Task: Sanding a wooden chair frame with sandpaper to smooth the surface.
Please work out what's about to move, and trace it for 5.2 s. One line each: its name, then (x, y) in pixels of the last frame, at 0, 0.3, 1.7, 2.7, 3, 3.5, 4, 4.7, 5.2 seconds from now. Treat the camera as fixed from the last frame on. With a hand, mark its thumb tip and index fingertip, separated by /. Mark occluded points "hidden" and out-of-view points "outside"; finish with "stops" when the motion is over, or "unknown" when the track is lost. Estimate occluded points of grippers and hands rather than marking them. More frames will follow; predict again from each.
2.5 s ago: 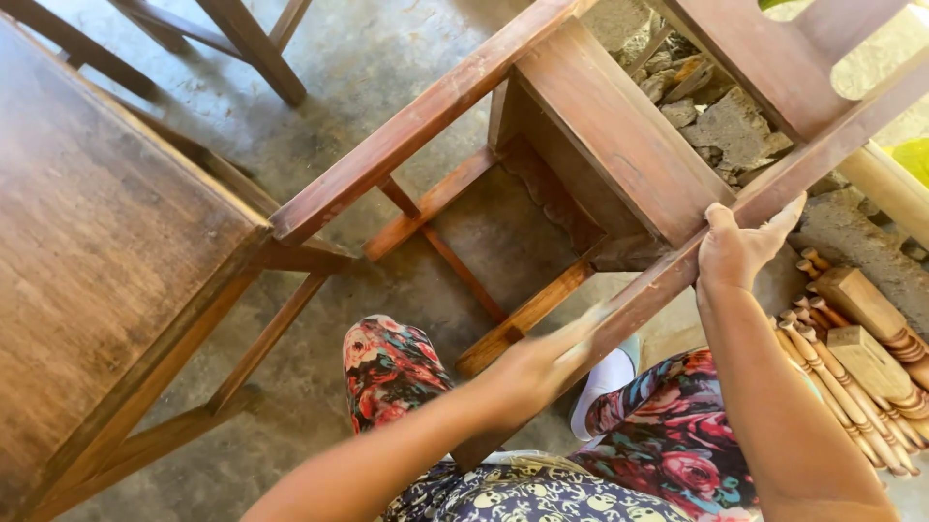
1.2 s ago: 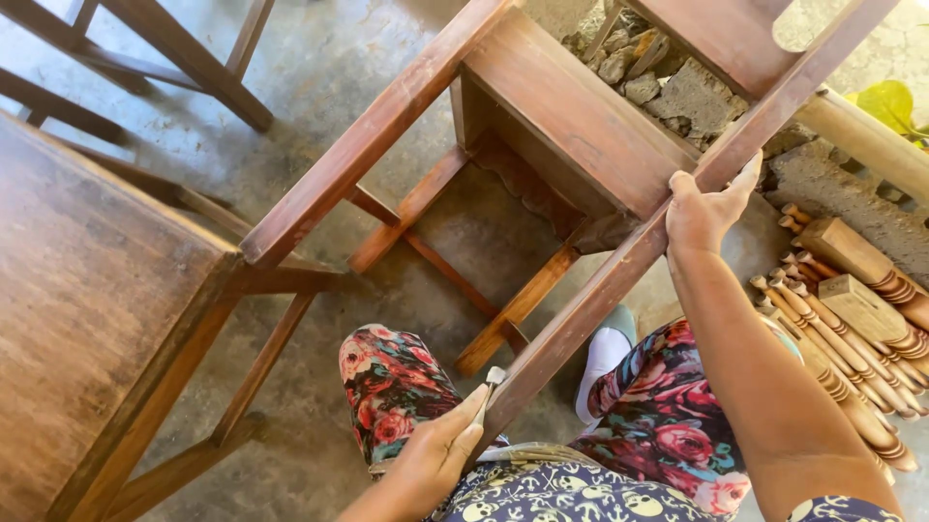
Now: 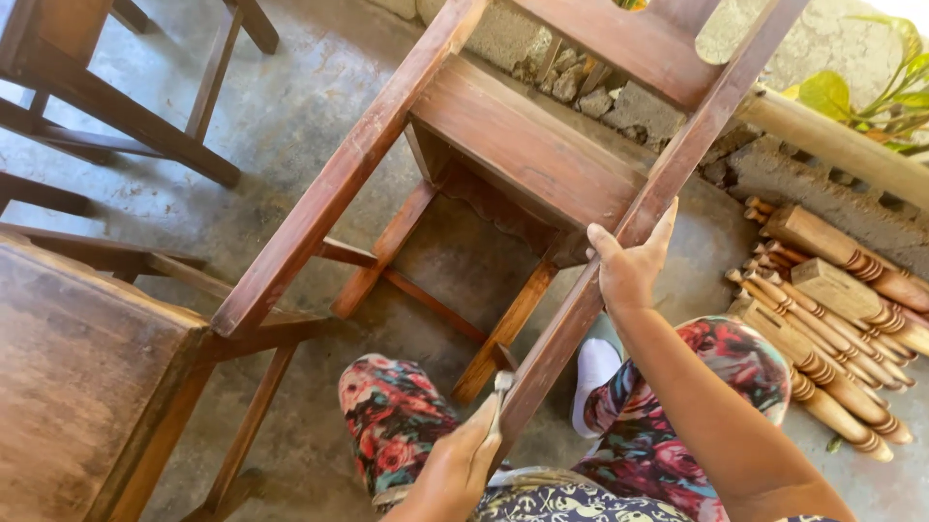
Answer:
reddish-brown wooden chair: (520, 162) (522, 145) (546, 118) (589, 133) (589, 133) (589, 133) (613, 115) (595, 104) (590, 98)
folded piece of sandpaper: (501, 391) (569, 295) (382, 324) (517, 359) (526, 362) (515, 358) (576, 296) (458, 202) (473, 251)
left hand: (499, 436)/(498, 394) (569, 326)/(569, 288) (400, 358)/(378, 325) (509, 390)/(504, 353) (504, 374)/(502, 356) (513, 387)/(510, 362) (508, 357)/(476, 326) (481, 372)/(457, 330) (482, 368)/(456, 331)
right hand: (595, 234)/(670, 203) (578, 264)/(641, 224) (657, 192)/(683, 108) (517, 352)/(524, 348) (534, 362)/(545, 349) (511, 368)/(525, 368) (578, 310)/(574, 283) (460, 230)/(455, 195) (477, 283)/(468, 243)

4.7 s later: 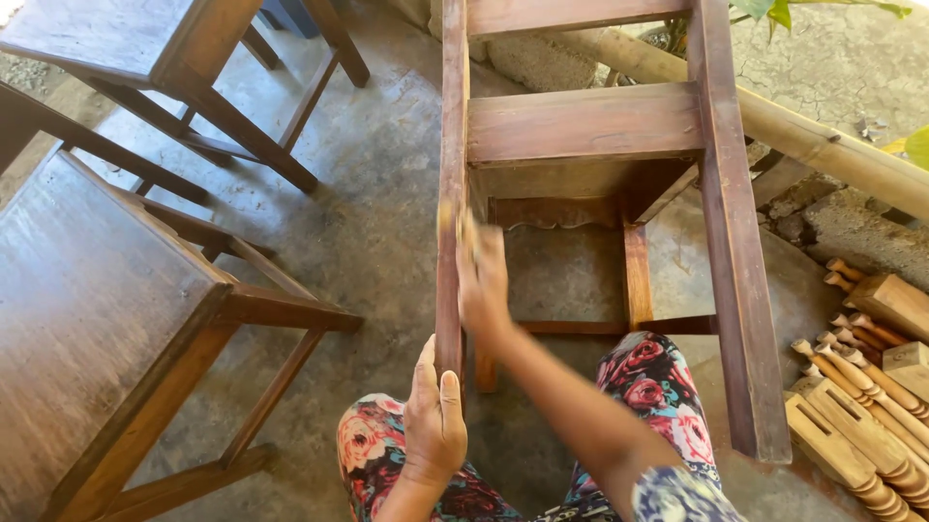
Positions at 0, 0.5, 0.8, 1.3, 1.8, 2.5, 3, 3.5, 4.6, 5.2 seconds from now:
reddish-brown wooden chair: (586, 148) (584, 142) (582, 144) (575, 148) (576, 157) (572, 157) (576, 156) (574, 155) (582, 171) (585, 165)
folded piece of sandpaper: (462, 225) (463, 269) (463, 169) (459, 216) (462, 279) (470, 221) (469, 178) (471, 212) (467, 357) (464, 418)
left hand: (448, 379)/(438, 339) (452, 377)/(438, 339) (451, 380)/(436, 340) (450, 385)/(436, 344) (444, 383)/(437, 342) (441, 382)/(436, 341) (444, 381)/(438, 341) (444, 381)/(438, 343) (434, 376)/(442, 358) (427, 374)/(443, 357)
right hand: (460, 249)/(460, 218) (463, 299)/(459, 261) (459, 188)/(463, 160) (458, 244)/(457, 216) (460, 295)/(463, 296) (463, 247)/(469, 211) (470, 194)/(466, 166) (473, 234)/(472, 203) (461, 399)/(451, 369) (472, 474)/(455, 422)

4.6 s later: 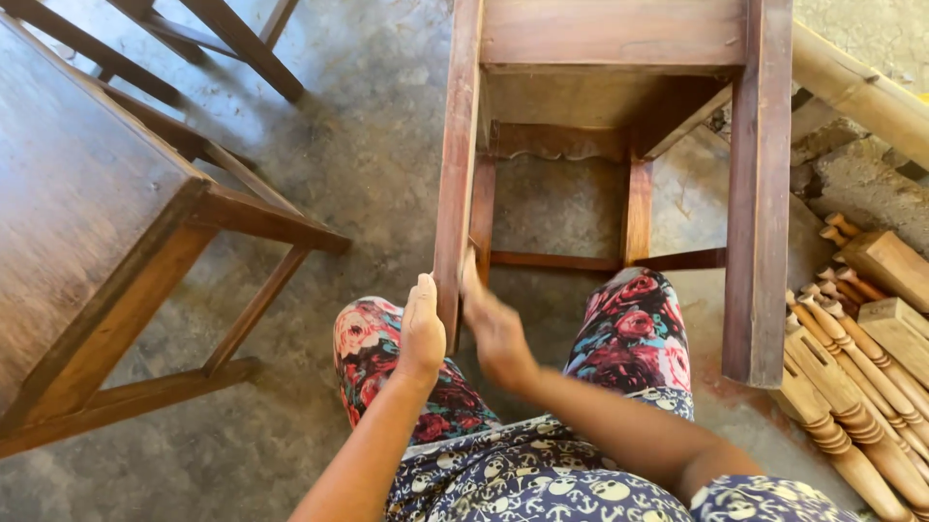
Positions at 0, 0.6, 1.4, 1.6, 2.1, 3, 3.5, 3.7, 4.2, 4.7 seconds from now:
reddish-brown wooden chair: (613, 64) (616, 59) (610, 59) (618, 49) (626, 48) (625, 55) (623, 48) (627, 52) (622, 49) (618, 55)
folded piece of sandpaper: (470, 264) (463, 326) (466, 228) (472, 209) (487, 126) (478, 241) (477, 231) (481, 247) (482, 244) (478, 229)
left hand: (432, 284)/(441, 269) (425, 283)/(442, 270) (430, 280)/(440, 269) (430, 280)/(446, 275) (436, 277)/(453, 288) (435, 281)/(447, 275) stops
right hand: (461, 307)/(452, 275) (468, 380)/(454, 327) (462, 261)/(460, 221) (461, 249)/(465, 204) (474, 155)/(474, 118) (475, 262)/(482, 233) (471, 274)/(474, 235) (482, 260)/(484, 238) (477, 258)/(483, 234) (475, 259)/(481, 225)

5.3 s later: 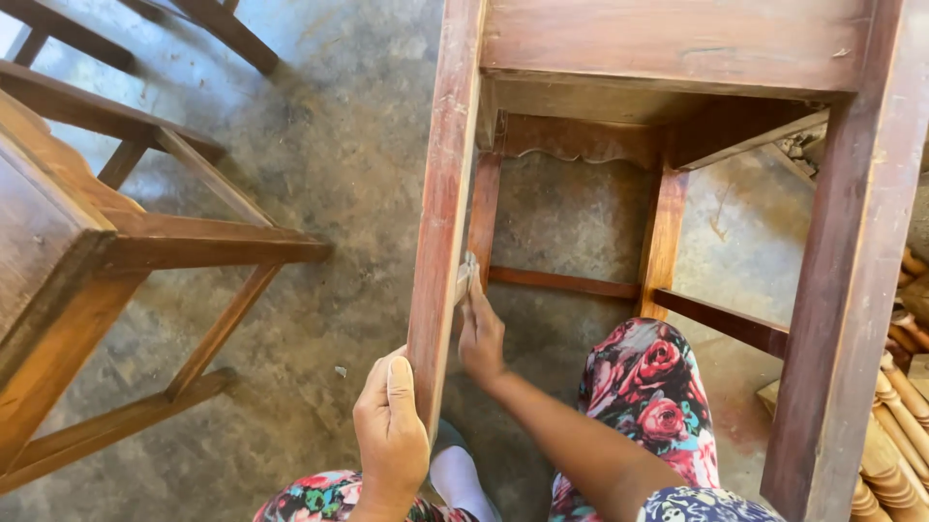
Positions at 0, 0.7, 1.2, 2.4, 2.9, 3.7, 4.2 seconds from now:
reddish-brown wooden chair: (665, 80) (664, 81) (680, 78) (624, 65) (618, 59) (641, 47) (640, 63)
folded piece of sandpaper: (469, 270) (465, 282) (469, 284) hidden (479, 231) hidden hidden
left hand: (400, 369)/(422, 350) (402, 370)/(426, 349) (406, 376)/(430, 356) (449, 352)/(448, 287) (448, 351)/(449, 281) (451, 357)/(450, 285) (455, 366)/(456, 296)
right hand: (467, 308)/(472, 276) (458, 334)/(461, 284) (460, 303)/(468, 271) (507, 214)/(510, 198) (503, 246)/(500, 226) (484, 248)/(474, 226) (508, 255)/(498, 247)

